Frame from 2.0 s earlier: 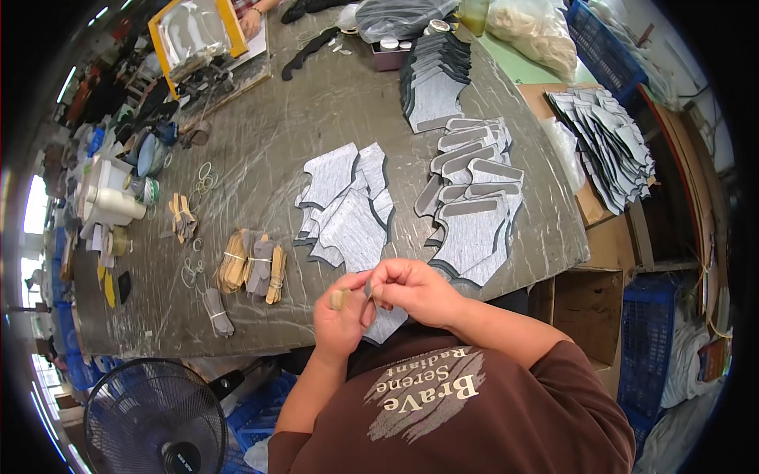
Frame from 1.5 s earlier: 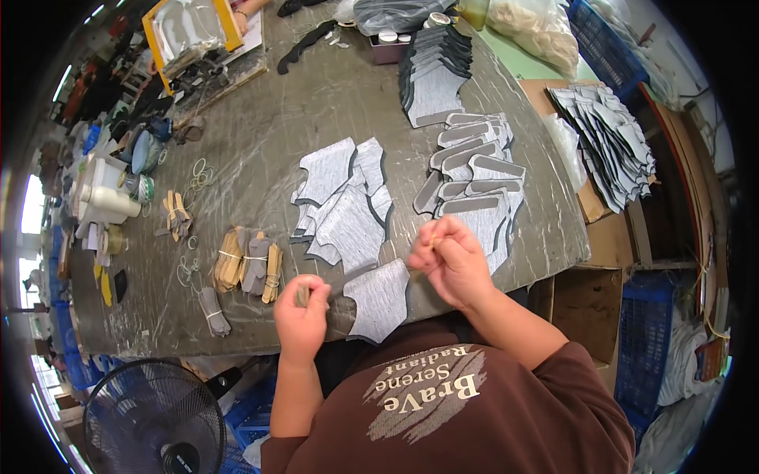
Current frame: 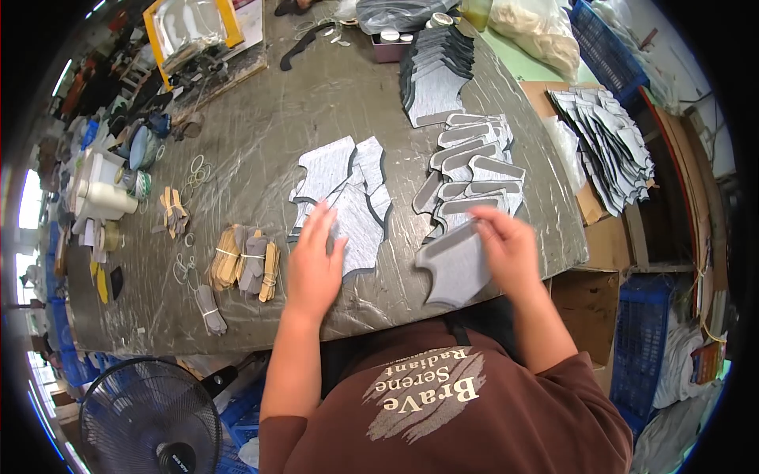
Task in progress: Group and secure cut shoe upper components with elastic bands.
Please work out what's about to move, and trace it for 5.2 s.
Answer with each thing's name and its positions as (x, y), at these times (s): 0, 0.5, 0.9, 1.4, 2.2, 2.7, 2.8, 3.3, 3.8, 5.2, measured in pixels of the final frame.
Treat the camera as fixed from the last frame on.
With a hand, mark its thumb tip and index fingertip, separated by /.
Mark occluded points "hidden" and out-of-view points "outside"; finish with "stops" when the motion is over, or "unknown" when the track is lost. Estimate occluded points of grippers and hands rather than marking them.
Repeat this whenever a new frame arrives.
bunch of grey and tan adhesive strips: hidden (348, 287) (363, 299) (342, 292) (340, 312) (337, 309) (300, 301) (315, 287) (318, 280) hidden
grey shoe upper piece: (457, 265) (482, 238) (482, 238) (482, 238) (482, 238) (482, 238) (482, 238) (482, 238) (482, 238) hidden
grey shoe upper piece: (355, 231) (377, 277) (374, 288) (374, 288) (374, 288) (374, 288) (374, 288) (366, 302) (367, 302) (472, 241)
grey shoe upper piece: (379, 203) (379, 203) (379, 203) (379, 203) (379, 203) (379, 203) (379, 203) (379, 203) (379, 203) (373, 218)
grey adhesive strip: (448, 241) (476, 212) (476, 212) (476, 212) (476, 212) (476, 212) (476, 212) (476, 212) (476, 212) hidden
grey adhesive strip: hidden hidden hidden (367, 299) (394, 274) (370, 286) (337, 286) (359, 274) (360, 273) (465, 215)
left hand: (345, 246)/(337, 232) (383, 309)/(357, 257) (405, 330)/(362, 252) (350, 286)/(374, 265) (367, 300)/(356, 299) (355, 293)/(348, 292) (327, 289)/(319, 288) (336, 285)/(335, 285) (339, 281)/(339, 284) (331, 271)/(328, 249)
right hand: (473, 230)/(467, 216) (397, 286)/(392, 278) (374, 298)/(375, 296) (373, 301)/(371, 305) (396, 260)/(398, 265) (400, 242)/(406, 249) (408, 232)/(412, 234) (387, 303)/(390, 281) (389, 303)/(389, 280) (399, 266)/(395, 250)

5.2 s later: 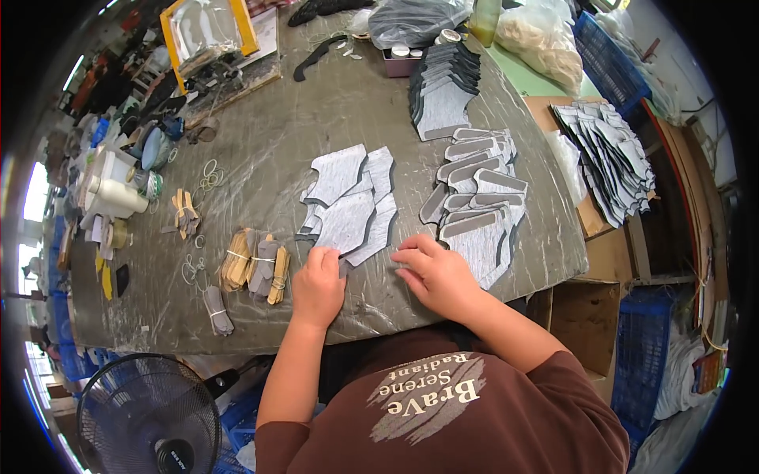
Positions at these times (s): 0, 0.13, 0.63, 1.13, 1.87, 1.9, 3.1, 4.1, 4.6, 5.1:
bunch of grey and tan adhesive strips: hidden hidden (333, 308) (366, 308) (364, 310) (364, 310) (334, 319) (352, 299) (284, 292) (312, 305)
grey shoe upper piece: (346, 223) (353, 236) (367, 290) (370, 268) (370, 268) (370, 268) (370, 268) (308, 258) (381, 295) (371, 306)
grey shoe upper piece: (337, 174) (331, 193) (330, 241) stops
grey shoe upper piece: (379, 171) (372, 178) (354, 204) stops
grey shoe upper piece: (381, 226) (383, 235) (391, 243) stops
grey adhesive strip: hidden hidden hidden hidden hidden hidden (370, 303) hidden hidden (353, 284)
left hand: (338, 278)/(336, 256) (344, 294)/(345, 275) (350, 316)/(354, 290) (362, 314)/(366, 274) (368, 310)/(372, 273) (368, 310)/(373, 273) (357, 311)/(351, 309) (362, 307)/(356, 300) (294, 284)/(292, 279) (329, 302)/(327, 300)
right hand: (404, 273)/(400, 258) (402, 278)/(398, 264) (393, 315)/(392, 307) (375, 307)/(375, 305) (372, 310)/(374, 309) (372, 310)/(375, 310) (389, 272)/(393, 278) (335, 244)/(340, 239) (393, 274)/(399, 281) (398, 308)/(385, 296)

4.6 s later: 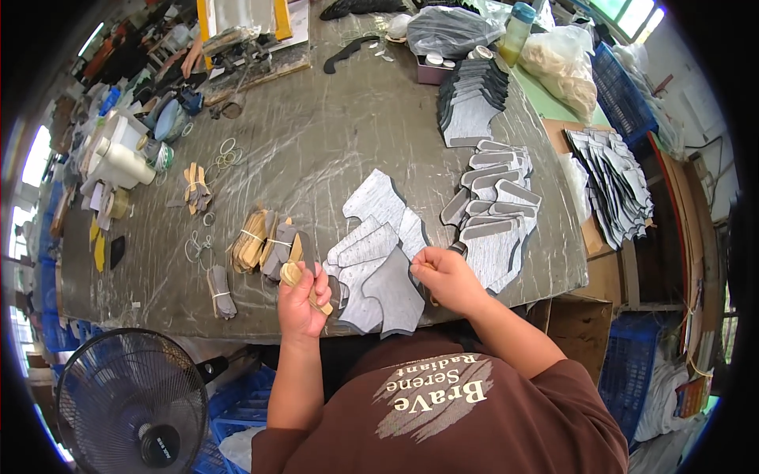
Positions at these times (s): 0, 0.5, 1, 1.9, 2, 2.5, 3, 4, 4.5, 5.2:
bunch of grey and tan adhesive strips: (296, 280) (324, 295) (330, 292) (310, 296) (276, 302) (322, 296) (321, 295) (331, 292) stops
grey shoe upper piece: (395, 292) (382, 303) (378, 308) (377, 313) (372, 307) (372, 309) (372, 310) (384, 312) (377, 311) (418, 326)
grey adhesive strip: hidden (370, 276) (373, 280) (370, 287) (341, 287) (371, 282) (370, 283) (375, 289) (371, 279) hidden
left hand: (308, 272)/(305, 268) (342, 293)/(340, 292) (347, 294)/(346, 295) (327, 300)/(324, 298) (307, 302)/(305, 299) (340, 298)/(339, 296) (340, 298)/(339, 296) (347, 291)/(349, 286) (345, 292)/(349, 283) (349, 288)/(348, 282)
right hand: (410, 271)/(415, 279) (409, 306)/(399, 293) (406, 313)/(392, 296) (405, 318)/(388, 300) (404, 318)/(388, 300) (402, 319)/(386, 300) (403, 318)/(387, 300) (400, 291)/(398, 279) (386, 289)/(387, 276) (392, 309)/(401, 297)

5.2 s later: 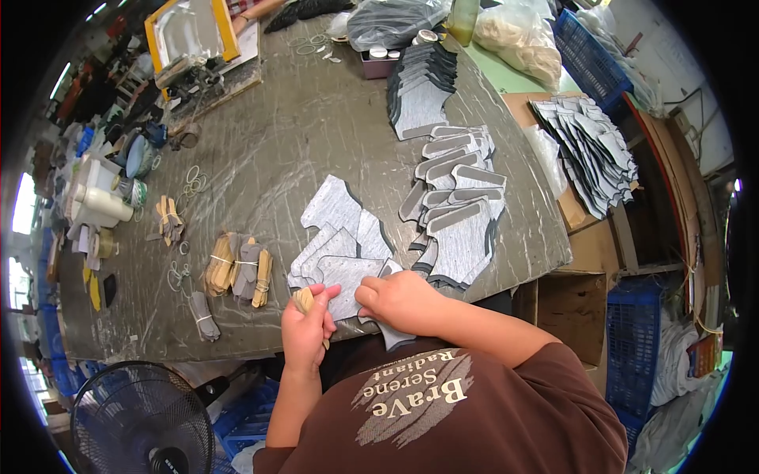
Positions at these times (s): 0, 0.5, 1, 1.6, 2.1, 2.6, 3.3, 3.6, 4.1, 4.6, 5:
bunch of grey and tan adhesive strips: (305, 301) (320, 316) (336, 309) (343, 316) (320, 311) (317, 326) (302, 271) (300, 270) (287, 277) (246, 292) (255, 295)
grey shoe upper piece: (394, 326) (455, 253) (466, 245) stops
grey shoe upper piece: (344, 282) (347, 288) (344, 273) (344, 273) (344, 273) (344, 273) (344, 302) (344, 301) (345, 296) stops
grey adhesive strip: hidden hidden hidden hidden (346, 303) (353, 305) (342, 268) (341, 268) (329, 260) (279, 307) (305, 292)
left hand: (320, 296)/(320, 290) (334, 317)/(319, 307) (350, 310)/(353, 292) (351, 315)/(351, 286) (331, 305)/(339, 290) (335, 311)/(328, 307) (319, 276)/(317, 277) (318, 276)/(316, 277) (305, 277)/(304, 276) (266, 281)/(266, 280) (257, 280)/(260, 274)
right hand: (364, 312)/(371, 299) (455, 225)/(445, 216) (354, 309)/(351, 308) (350, 313)/(357, 315) (350, 296)/(351, 303) (376, 272)/(375, 280) (377, 297)/(364, 280) (377, 298)/(364, 282) (379, 282)/(381, 281) (378, 301)/(366, 285) (378, 304)/(365, 286)

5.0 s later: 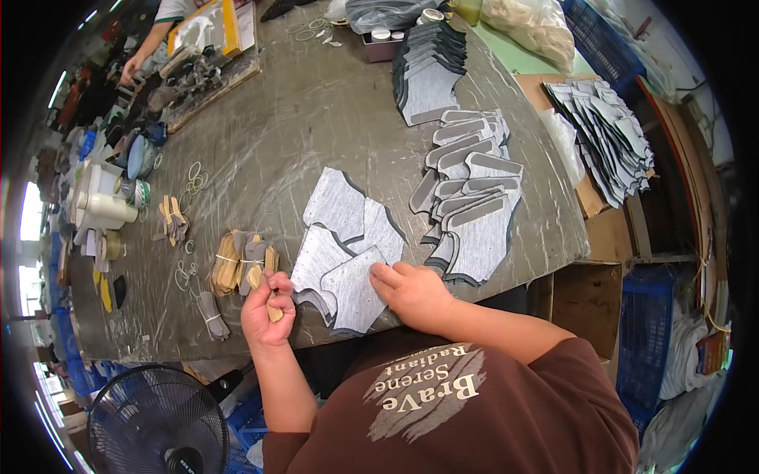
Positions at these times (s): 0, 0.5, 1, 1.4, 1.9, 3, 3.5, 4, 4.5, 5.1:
bunch of grey and tan adhesive strips: (263, 292) (302, 278) (312, 271) (313, 270) (319, 282) (340, 293) (351, 300) (330, 293) (352, 313) (310, 260)
grey shoe upper piece: (356, 289) (358, 295) (359, 296) (358, 298) (357, 304) (467, 245) stops
grey shoe upper piece: (317, 258) (317, 258) (317, 258) (317, 258) (317, 258) (317, 258) (317, 258) (317, 258) (317, 258) (352, 289)
grey adhesive strip: (314, 290) (347, 271) (353, 268) (353, 267) (359, 275) (465, 217) stops
grey adhesive strip: hidden hidden hidden hidden hidden hidden hidden (362, 306) (384, 313) (352, 256)
left hand: (265, 276)/(268, 270) (321, 279)/(320, 281) (329, 275)/(327, 277) (330, 275)/(328, 276) (330, 279)/(324, 275) (349, 297)/(351, 268) (358, 303)/(357, 272) (341, 296)/(349, 279) (366, 302)/(357, 292) (328, 267)/(325, 270)
right hand: (391, 298)/(377, 280) (392, 297)/(379, 282) (391, 296)/(380, 283) (390, 295)/(382, 283) (383, 283)/(382, 262) (357, 289)/(358, 288) (361, 295)/(360, 300) (362, 282)/(361, 294) (373, 283)/(373, 292) (385, 285)/(375, 269)

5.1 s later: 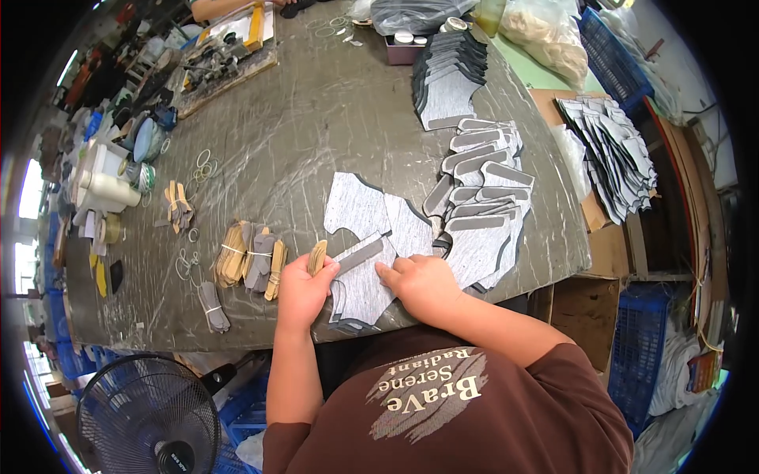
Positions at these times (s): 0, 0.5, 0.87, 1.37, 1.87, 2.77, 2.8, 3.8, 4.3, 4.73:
bunch of grey and tan adhesive strips: (317, 257) (320, 255) (330, 255) (305, 264) (326, 266) (368, 295) (368, 296) (362, 316) (280, 282) (316, 272)
grey shoe upper piece: (362, 288) (362, 288) (363, 287) (375, 288) (456, 258) (466, 248) stops
grey shoe upper piece: hidden hidden hidden (344, 297) (372, 287) (374, 262) (374, 262) (374, 262) (368, 291) (366, 302)
grey adhesive strip: (359, 256) (360, 256) (362, 254) (359, 262) (456, 230) (463, 221) stops
grey adhesive strip: hidden hidden hidden hidden hidden hidden hidden (402, 324) (324, 269) (358, 269)
left hand: (334, 265)/(331, 268) (336, 266)/(332, 268) (338, 265)/(332, 264) (329, 267)/(326, 269) (338, 265)/(337, 263) (369, 300)/(371, 267) (370, 300)/(372, 267) (373, 307)/(368, 297) (306, 279)/(302, 279) (333, 280)/(331, 281)
right hand: (390, 286)/(381, 270) (393, 284)/(382, 268) (395, 283)/(383, 267) (390, 254)/(391, 246) (486, 233)/(488, 228) (378, 290)/(377, 290) (378, 289)/(377, 290) (380, 288)/(381, 297) (391, 289)/(390, 279) (383, 298)/(381, 282)

